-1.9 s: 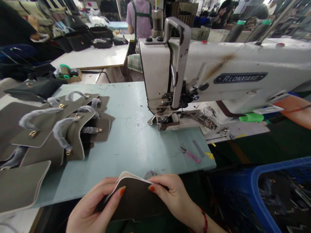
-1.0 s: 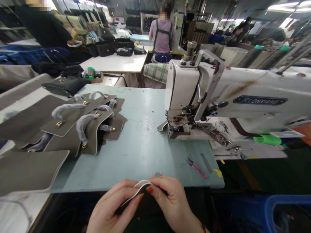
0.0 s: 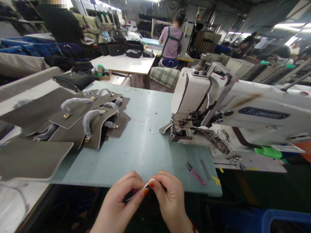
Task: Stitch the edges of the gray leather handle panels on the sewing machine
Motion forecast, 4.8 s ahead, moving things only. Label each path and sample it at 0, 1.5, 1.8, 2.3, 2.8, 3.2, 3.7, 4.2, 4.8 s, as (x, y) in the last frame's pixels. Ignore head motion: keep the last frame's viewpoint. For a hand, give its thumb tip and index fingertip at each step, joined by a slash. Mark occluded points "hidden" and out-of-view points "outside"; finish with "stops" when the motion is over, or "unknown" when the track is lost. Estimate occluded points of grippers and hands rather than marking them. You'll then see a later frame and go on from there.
gray leather panel with wrapped handle: (145, 197) (155, 136) (159, 138) (158, 135) (157, 132) (156, 132) (154, 128) (149, 127) (148, 138)
right hand: (153, 178)/(149, 186) (170, 139)/(166, 149) (173, 135)/(167, 145) (172, 137)/(167, 145) (173, 138)/(168, 145) (171, 135)/(164, 142) (170, 135)/(164, 142) (174, 136)/(171, 146) (184, 146)/(178, 148)

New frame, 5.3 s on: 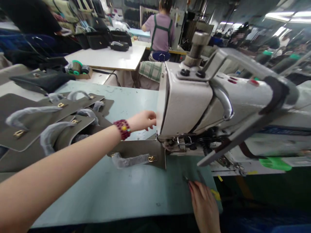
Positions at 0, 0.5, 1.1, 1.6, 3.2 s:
gray leather panel with wrapped handle: (137, 154) (137, 154) (137, 154) (137, 154) (125, 155)
gray leather panel with wrapped handle: hidden (133, 108) (94, 111) hidden hidden
pink thread snips: (189, 183) (176, 180) (148, 146) (190, 174) (197, 178)
right hand: (191, 190)/(189, 183) (173, 181)/(172, 176) (148, 151)/(149, 154) (190, 175)/(188, 170) (165, 154)/(158, 165)

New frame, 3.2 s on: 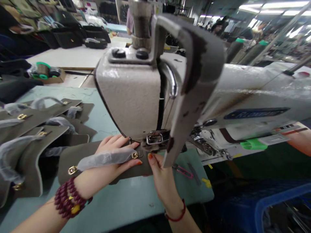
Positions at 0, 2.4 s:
gray leather panel with wrapped handle: (107, 162) (127, 152)
left hand: (139, 160)/(139, 146) (126, 171)/(128, 160)

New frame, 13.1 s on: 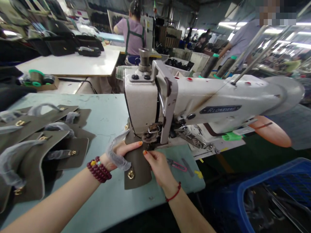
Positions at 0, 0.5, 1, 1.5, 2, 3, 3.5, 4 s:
gray leather panel with wrapped handle: (137, 159) (137, 157) (138, 156) (139, 158) (142, 156) (142, 154) (143, 158) (136, 154)
left hand: (141, 144)/(145, 138) (142, 142)/(145, 138) (142, 139)/(144, 136) (141, 142)/(142, 137) (144, 145)/(140, 142) (145, 142)/(142, 138) (144, 146)/(144, 137) (134, 138)/(134, 129)
right hand: (144, 150)/(141, 162) (144, 150)/(141, 161) (144, 147)/(143, 159) (146, 149)/(147, 158) (153, 146)/(159, 155) (153, 145)/(153, 151) (151, 148)/(150, 156) (147, 151)/(147, 161)

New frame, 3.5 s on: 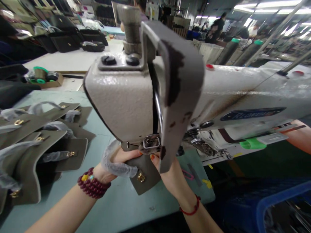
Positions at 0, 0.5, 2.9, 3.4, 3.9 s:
gray leather panel with wrapped handle: (142, 167) (135, 162) (127, 151) (126, 149) (120, 152)
left hand: (143, 155)/(144, 142) (133, 143)/(133, 131) unknown
right hand: (153, 155)/(151, 163) (147, 159)/(148, 170) (147, 152)/(141, 160) (145, 160)/(139, 165) (150, 164)/(146, 170)

